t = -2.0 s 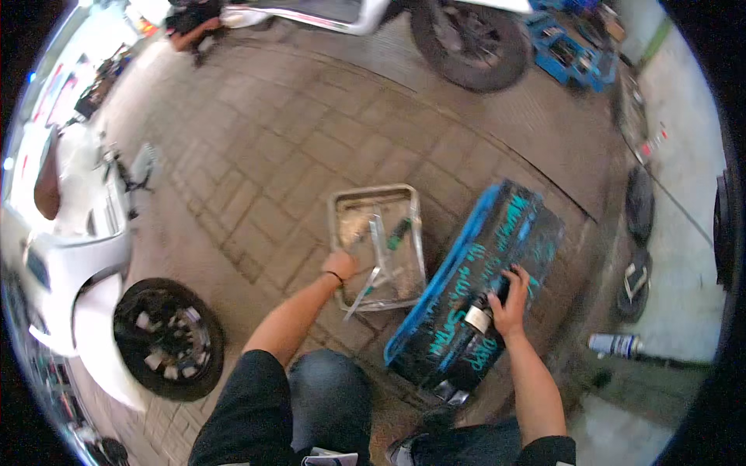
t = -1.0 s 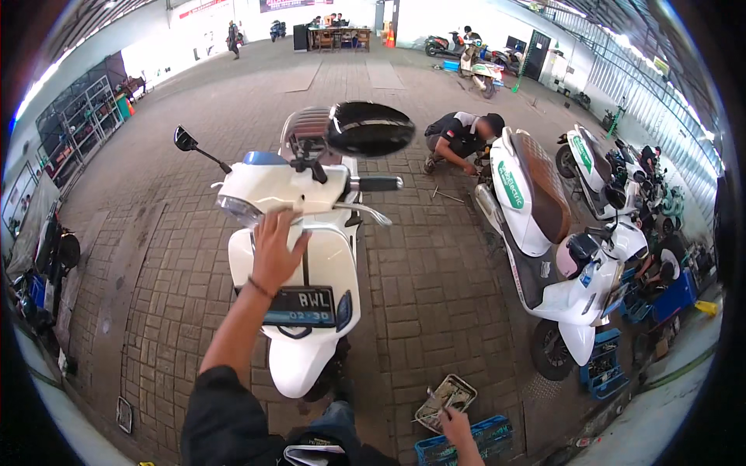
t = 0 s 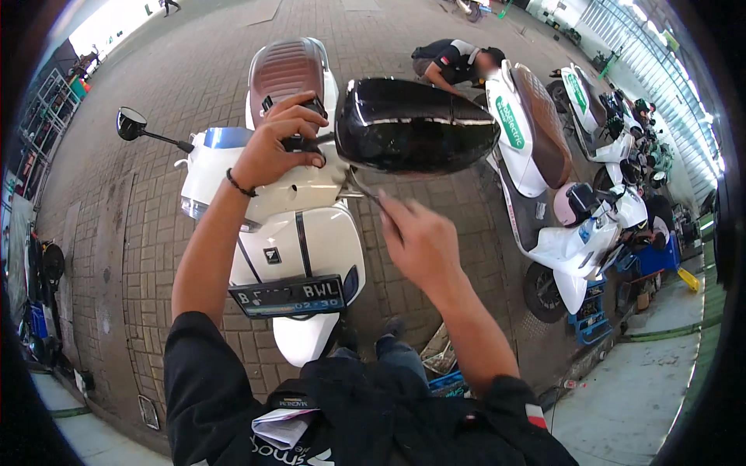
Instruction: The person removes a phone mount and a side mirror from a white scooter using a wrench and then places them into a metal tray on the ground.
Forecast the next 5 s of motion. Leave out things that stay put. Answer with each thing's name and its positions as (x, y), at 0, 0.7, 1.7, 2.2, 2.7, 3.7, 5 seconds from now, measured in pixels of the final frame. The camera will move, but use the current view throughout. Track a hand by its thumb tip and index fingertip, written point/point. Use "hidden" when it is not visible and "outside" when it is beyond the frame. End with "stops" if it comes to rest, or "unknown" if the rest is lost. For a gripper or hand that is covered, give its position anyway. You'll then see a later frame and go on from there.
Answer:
metal wrench: (368, 196) (347, 162) (358, 153) (360, 152) (355, 161) (349, 146) (335, 184)
black side mirror: (414, 127) (414, 127) (414, 127) (414, 127) (414, 127) (407, 56) (425, 152)
black phone mount: (303, 112) (305, 110) (284, 124) (282, 123) (287, 126) (275, 133) (292, 122)
left hand: (318, 161)/(314, 141) (322, 157)/(322, 138) (330, 161)/(320, 142) (254, 128)/(233, 112) (259, 137)/(249, 127) (262, 133)/(239, 131) (295, 106)/(281, 111)
right hand: (389, 219)/(385, 198) (376, 178)/(371, 161) (368, 162)/(388, 151) (367, 160)/(386, 149) (366, 170)/(383, 163) (368, 140)/(367, 131) (355, 220)/(346, 181)

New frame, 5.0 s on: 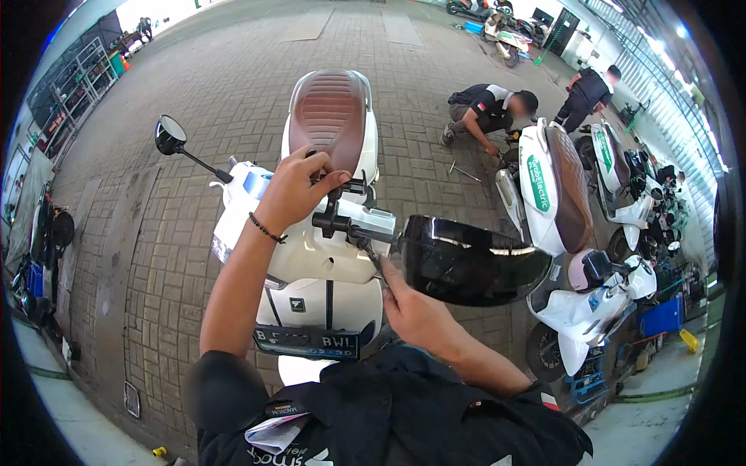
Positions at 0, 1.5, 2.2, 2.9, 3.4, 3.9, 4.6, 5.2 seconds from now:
metal wrench: (374, 259) (464, 198) (461, 204) (436, 211) (446, 190) (444, 193) (439, 192) (449, 171)
black side mirror: (472, 261) (422, 116) stops
left hand: (347, 176)/(330, 175) (340, 156)/(349, 132) (311, 183)/(318, 165) (317, 183)/(321, 162) (319, 175)/(322, 158) (321, 181)/(325, 152) (317, 187)/(324, 172) (320, 158)/(316, 170)
right hand: (388, 296)/(385, 257) (432, 213)/(459, 212) (434, 205)/(427, 218) (416, 212)/(417, 223) (427, 197)/(414, 210) (424, 200)/(414, 214) (420, 202)/(413, 216) (427, 187)/(414, 201)

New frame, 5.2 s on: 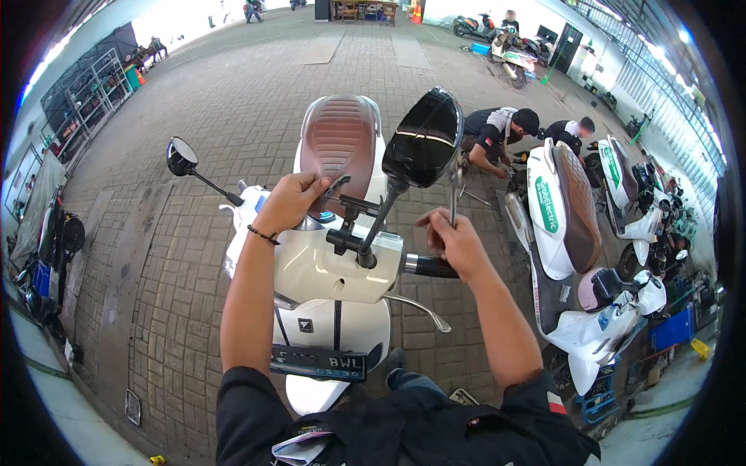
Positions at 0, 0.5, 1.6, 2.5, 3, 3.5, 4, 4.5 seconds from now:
metal wrench: (453, 196) (344, 159) (338, 170) stops
black phone mount: (356, 209) (354, 209) (354, 210) (359, 210) (368, 210) stops
left hand: (329, 184)/(325, 195) (316, 200)/(323, 198) (317, 204)/(313, 198) (318, 200)/(319, 194) (326, 200)/(326, 191) (328, 196)/(329, 189) (331, 200)/(333, 185) (322, 204)/(321, 189)
right hand: (432, 212)/(420, 226) (338, 188)/(336, 182) (341, 198)/(336, 198) (338, 203)/(330, 201) (346, 208)/(339, 208) (346, 203)/(340, 202) stops

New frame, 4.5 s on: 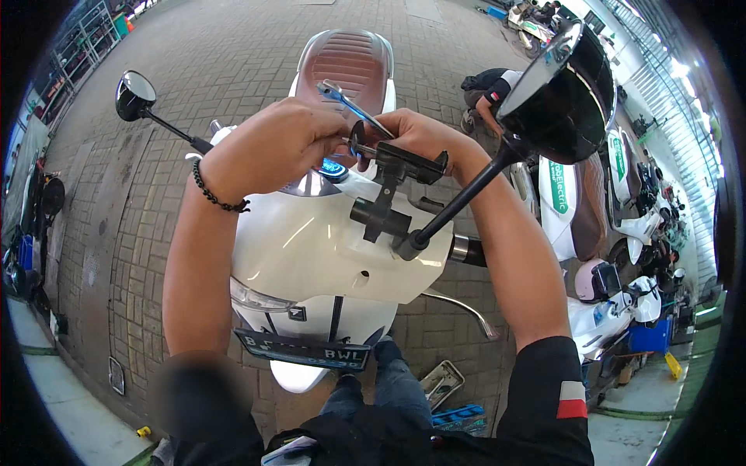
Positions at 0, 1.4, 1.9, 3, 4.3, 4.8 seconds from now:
metal wrench: (359, 113) (350, 117) (353, 122) (346, 98) (357, 92) (355, 93)
left hand: (336, 156)/(336, 134) (336, 162)/(330, 147) (340, 150)/(344, 135) (344, 150)/(342, 142) (354, 162)/(340, 156) (349, 144)/(346, 139)
right hand: (366, 155)/(352, 149) (365, 152)/(352, 148) (364, 149)/(348, 144) (363, 139)/(357, 127) (373, 135)/(365, 124) (371, 136)/(361, 124)

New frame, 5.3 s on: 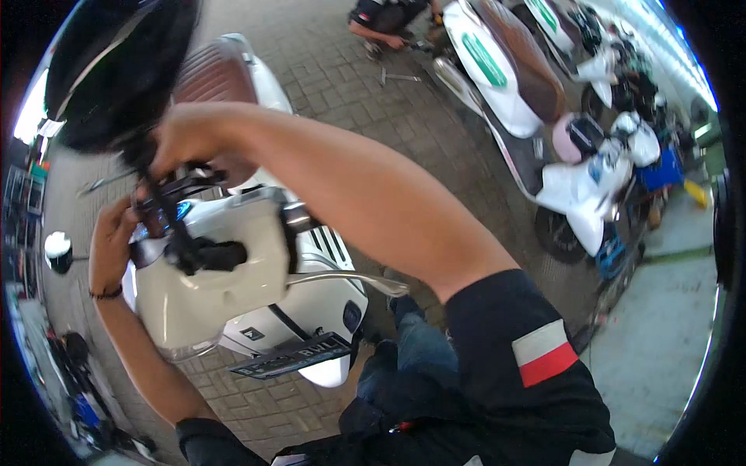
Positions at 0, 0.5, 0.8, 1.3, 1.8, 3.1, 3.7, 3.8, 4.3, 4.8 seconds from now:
metal wrench: (111, 181) (102, 181) (118, 173) (134, 170) (139, 157) (158, 130) (149, 129) (151, 128) (156, 128) (142, 123)
black phone mount: (181, 190) (144, 195) (162, 192) (184, 198) (198, 183) (205, 172) (198, 174) (199, 174) (203, 172) (197, 180)
left hand: (137, 209)/(142, 207) (105, 220)/(104, 206) (134, 212)/(137, 202) (148, 212)/(150, 206) (159, 203)/(167, 203) (157, 191)/(169, 202) (163, 191)/(175, 185) (162, 191)/(172, 184) (172, 197)/(178, 198) (162, 195)/(174, 201)
right hand: (151, 197)/(152, 176) (124, 204)/(122, 187) (140, 197)/(136, 182) (163, 195)/(165, 185) (163, 183)/(160, 174) (181, 162)/(175, 157) (177, 165)/(170, 161) (179, 164)/(171, 160) (183, 160)/(176, 155) (163, 157)/(160, 150)

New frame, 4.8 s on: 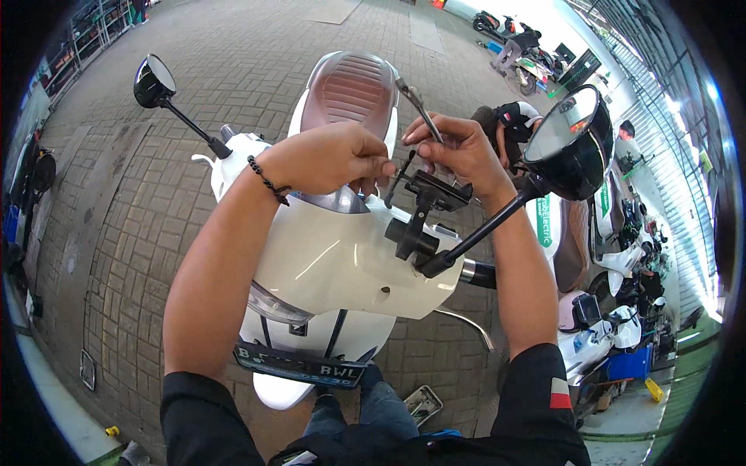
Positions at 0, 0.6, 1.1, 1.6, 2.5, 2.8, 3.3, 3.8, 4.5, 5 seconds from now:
metal wrench: (422, 111) (429, 93) (421, 99) (418, 104) (405, 108) (406, 109) (408, 107) (409, 121) (401, 124) (413, 123)
left hand: (397, 174)/(377, 182) (383, 182)/(384, 168) (384, 184)/(377, 175) (391, 181)/(385, 169) (395, 168)/(376, 177) (392, 173)/(377, 176) (391, 184)/(385, 171) (394, 174)/(371, 184) (393, 174)/(378, 184) (395, 173)/(383, 174)
right hand: (417, 151)/(411, 142) (423, 127)/(419, 122) (417, 128)/(415, 126) (417, 130)/(414, 126) (408, 134)/(410, 131) (409, 134)/(410, 130) (409, 133)/(411, 130) (414, 161)/(412, 154) (408, 167)/(405, 160) (417, 168)/(415, 159)

